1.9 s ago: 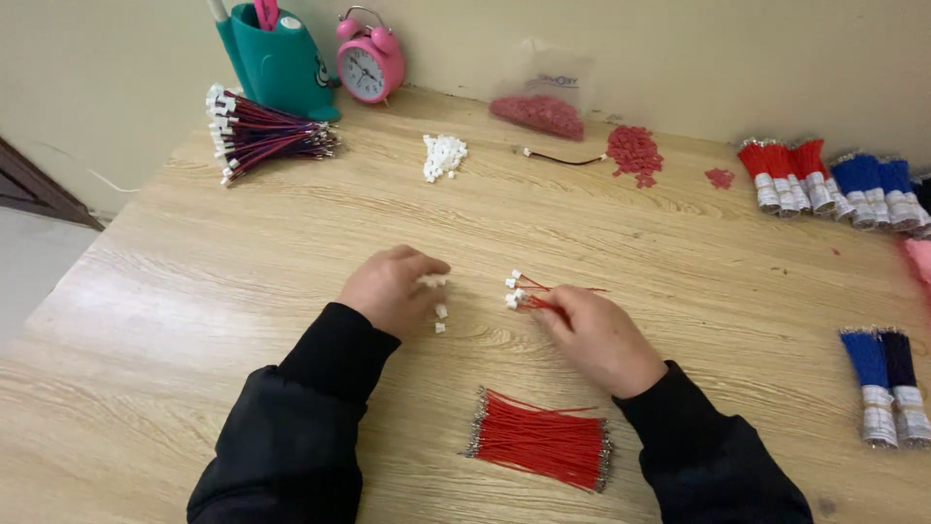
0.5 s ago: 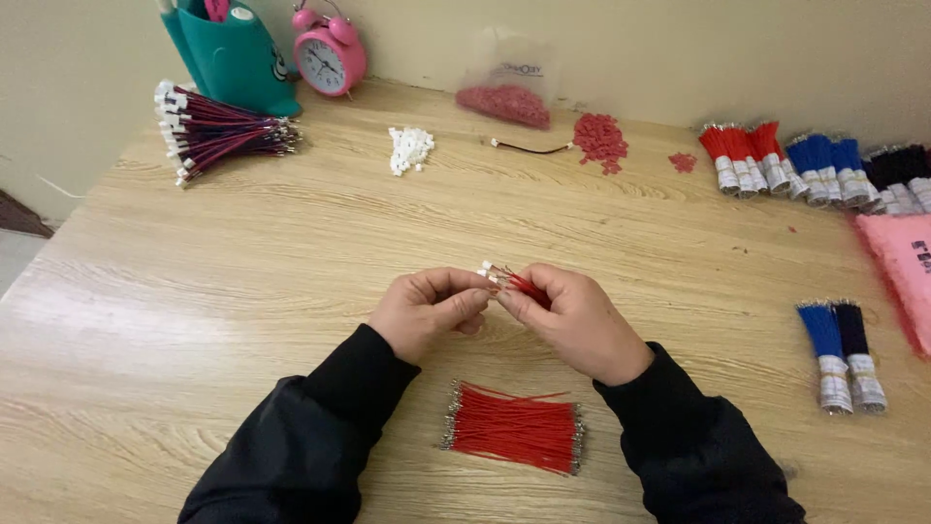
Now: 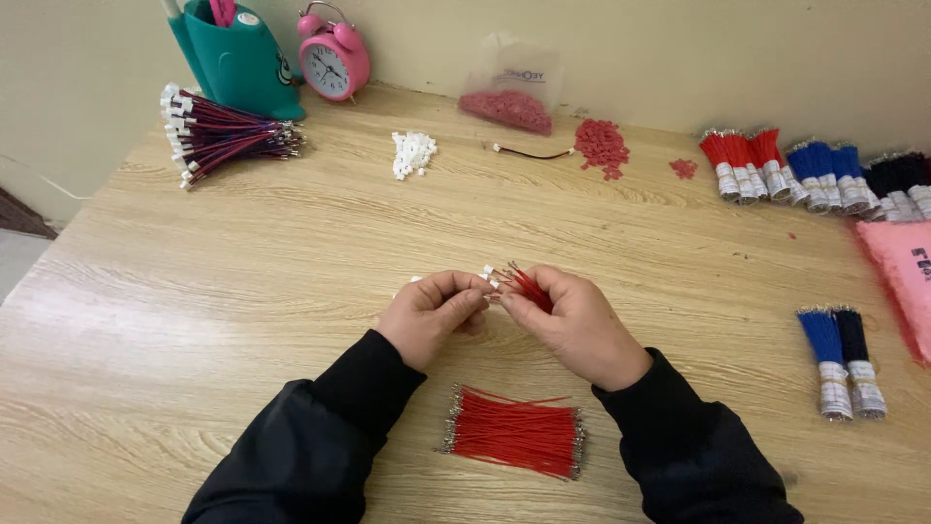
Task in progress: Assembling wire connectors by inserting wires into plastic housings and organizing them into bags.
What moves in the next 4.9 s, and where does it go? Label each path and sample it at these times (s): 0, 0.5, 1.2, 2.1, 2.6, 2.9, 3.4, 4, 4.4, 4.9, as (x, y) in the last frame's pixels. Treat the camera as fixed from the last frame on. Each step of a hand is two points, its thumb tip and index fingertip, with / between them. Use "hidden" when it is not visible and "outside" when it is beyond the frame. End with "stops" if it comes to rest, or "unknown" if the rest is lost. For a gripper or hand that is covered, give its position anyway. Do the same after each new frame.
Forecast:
small bunch of red wires: (529, 288) (530, 289) (526, 289) (526, 291) (525, 292) (517, 292) (526, 281) (540, 260) (512, 285) (517, 288)
left hand: (482, 294)/(490, 290) (476, 294)/(484, 281) (474, 286)/(478, 282) (476, 289)/(486, 284) (479, 291)/(488, 286) (483, 295)/(487, 288) (407, 271)/(409, 250) (427, 284)/(426, 278) (453, 278)/(460, 266) (489, 295)/(495, 286)
right hand: (508, 300)/(506, 297) (516, 300)/(511, 301) (509, 297)/(507, 301) (509, 299)/(515, 305) (507, 299)/(517, 308) (500, 301)/(512, 308) (520, 283)/(519, 296) (531, 267)/(527, 271) (504, 288)/(501, 312) (503, 294)/(506, 314)

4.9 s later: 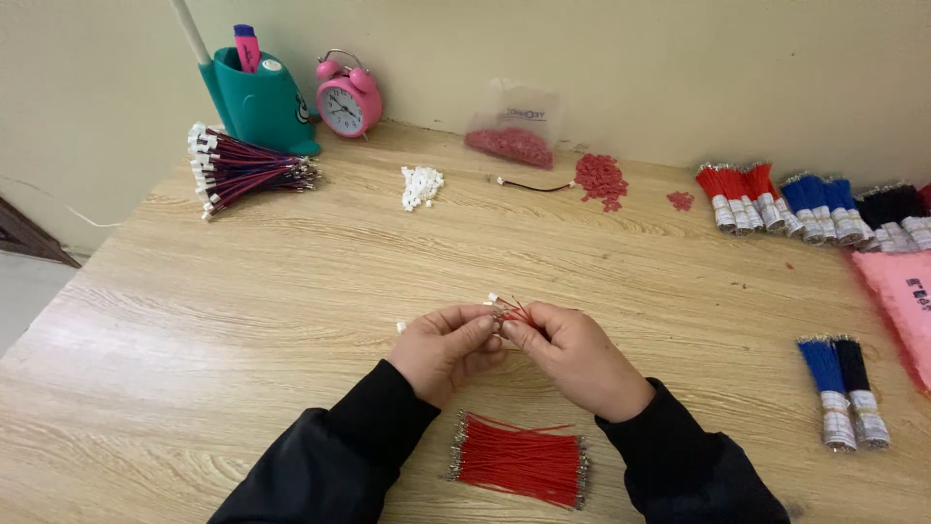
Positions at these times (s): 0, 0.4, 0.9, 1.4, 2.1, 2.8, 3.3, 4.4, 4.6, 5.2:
small bunch of red wires: (519, 316) (535, 310) (532, 308) (535, 310) (527, 318) (539, 306) (508, 334) (522, 327) (522, 307) (514, 317)
white connector housing: hidden hidden hidden hidden hidden hidden (478, 335) (493, 322) stops
left hand: (493, 322)/(498, 313) (488, 317)/(494, 316) (483, 319)/(493, 305) (480, 314)/(496, 306) (488, 315)/(499, 311) (459, 319)/(470, 290) (485, 344)/(482, 276) (494, 330)/(500, 319) (492, 320)/(497, 310) (494, 322)/(497, 318)
right hand: (507, 322)/(509, 341) (511, 325)/(511, 320) (518, 319)/(507, 319) (517, 325)/(517, 327) (513, 329)/(523, 332) (526, 307)/(531, 320) (492, 338)/(474, 324) (500, 336)/(493, 316) (518, 309)/(508, 314) (507, 325)/(504, 323)

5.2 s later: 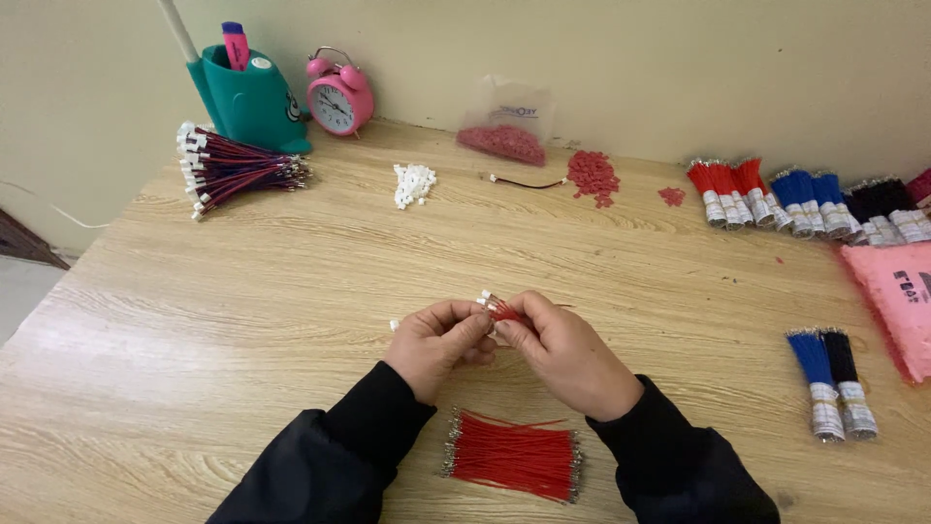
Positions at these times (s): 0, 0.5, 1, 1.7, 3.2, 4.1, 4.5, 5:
small bunch of red wires: (506, 313) (515, 307) (525, 306) (521, 314) (512, 321) (525, 310) stops
white connector housing: hidden hidden hidden hidden hidden (432, 337) (453, 328) (480, 314)
left hand: (487, 318)/(490, 315) (489, 318)/(490, 315) (473, 307)/(484, 304) (476, 311)/(486, 304) (492, 318)/(493, 315) (404, 336)/(408, 302) (441, 349)/(439, 337) (473, 317)/(474, 307)
right hand: (499, 321)/(496, 319) (501, 316)/(496, 319) (508, 314)/(504, 320) (509, 324)/(514, 334) (500, 326)/(502, 336) (514, 312)/(511, 325) stops

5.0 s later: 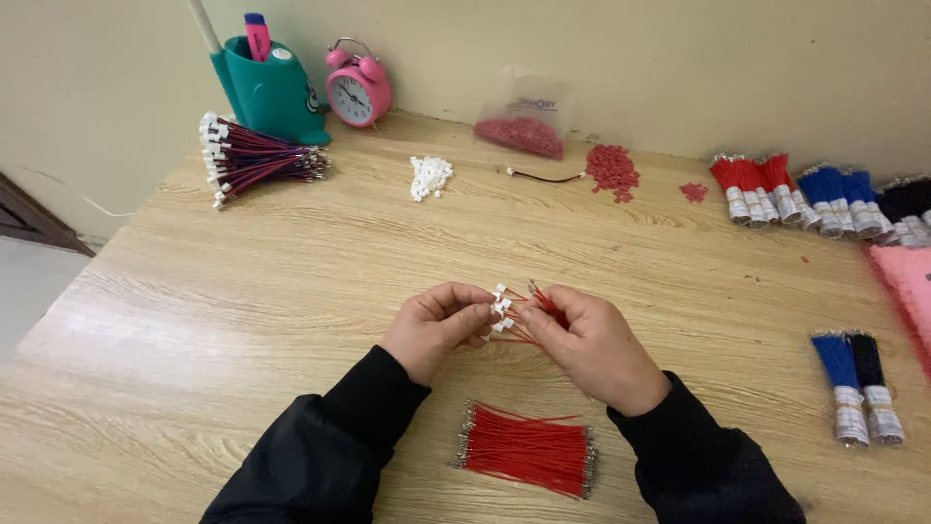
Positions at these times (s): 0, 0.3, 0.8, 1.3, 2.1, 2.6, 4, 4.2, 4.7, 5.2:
white connector housing: hidden hidden hidden hidden hidden (411, 316) hidden (498, 313) stops
left hand: (489, 310)/(490, 300) (492, 309)/(496, 299) (493, 311)/(498, 301) (492, 310)/(497, 300) (463, 302)/(468, 283) (404, 321)/(417, 306) (500, 315)/(503, 311) (493, 314)/(502, 304) stops
right hand: (529, 314)/(524, 318) (524, 316)/(517, 315) (521, 318)/(521, 317) (519, 319)/(519, 319) (519, 320)/(521, 322) (534, 314)/(544, 328) (514, 314)/(510, 319) (518, 318)/(515, 313) (522, 316)/(517, 314) (521, 317)/(522, 316)

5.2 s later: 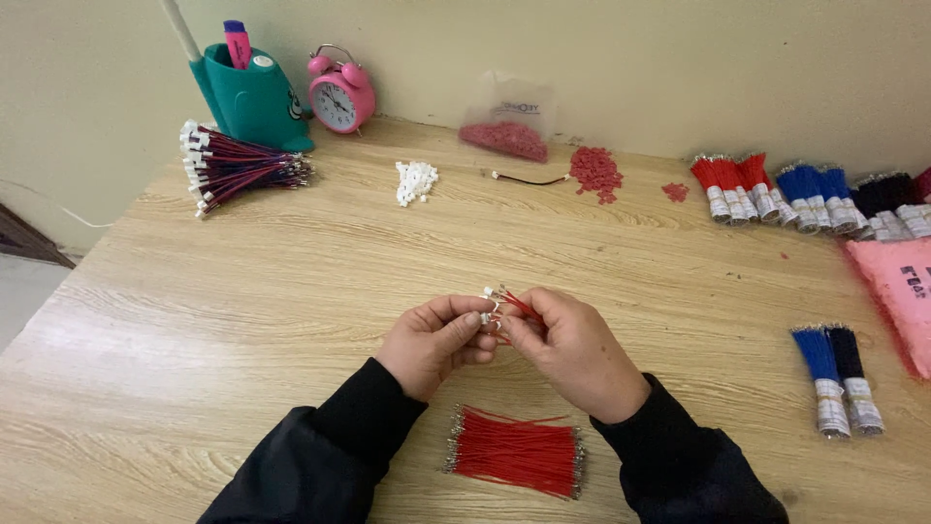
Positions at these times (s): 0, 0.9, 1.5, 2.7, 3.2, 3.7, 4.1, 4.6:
small bunch of red wires: (521, 306) (529, 303) (517, 307) (523, 318) (526, 315) (525, 317) (517, 320) (509, 324)
white connector housing: hidden (409, 328) hidden (491, 324) (483, 318) (485, 320) (485, 322) (489, 327)
left hand: (479, 317)/(490, 308) (406, 313)/(408, 283) (425, 324)/(434, 315) (490, 326)/(492, 312) (482, 323)/(486, 303) (484, 324)/(487, 301) (488, 327)/(487, 302) (490, 330)/(490, 310)
right hand: (506, 320)/(508, 319) (527, 312)/(524, 316) (508, 310)/(503, 314) (503, 324)/(502, 321) (502, 320)/(502, 325) (501, 326)/(502, 326) (503, 331)/(505, 327) (497, 336)/(497, 331)

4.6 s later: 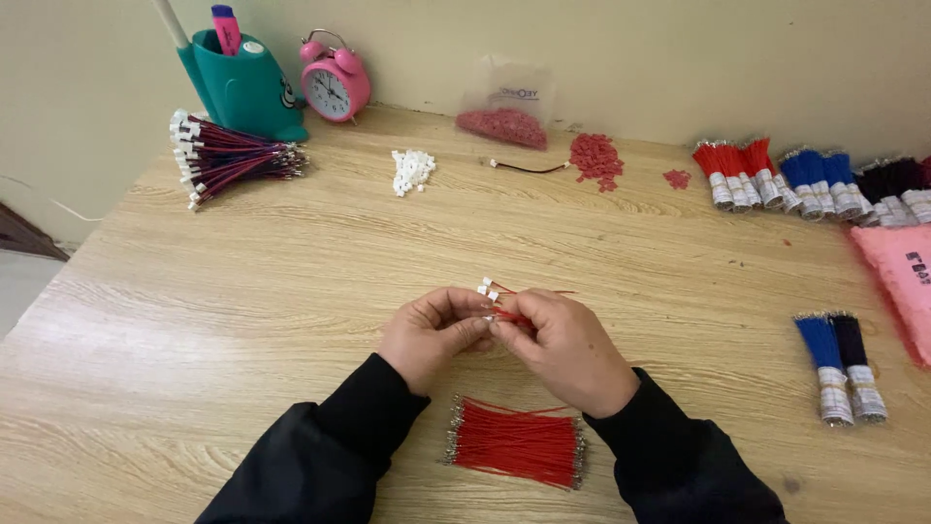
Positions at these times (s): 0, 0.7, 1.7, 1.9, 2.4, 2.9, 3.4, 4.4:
small bunch of red wires: (509, 316) (526, 295) (521, 306) (545, 278) (530, 295) (542, 295) (538, 302) (530, 307)
left hand: (489, 321)/(489, 301) (419, 328)/(418, 316) (499, 309)/(500, 299) (498, 314)/(499, 303) (486, 294)/(488, 288) (484, 300)/(490, 285) (488, 302)/(498, 287) (487, 304)/(497, 291)
right hand: (497, 327)/(497, 323) (521, 302)/(515, 302) (521, 314)/(510, 324) (540, 285)/(528, 290) (517, 308)/(517, 309) (516, 309)/(522, 319) (516, 310)/(510, 307) (520, 318)/(519, 330)

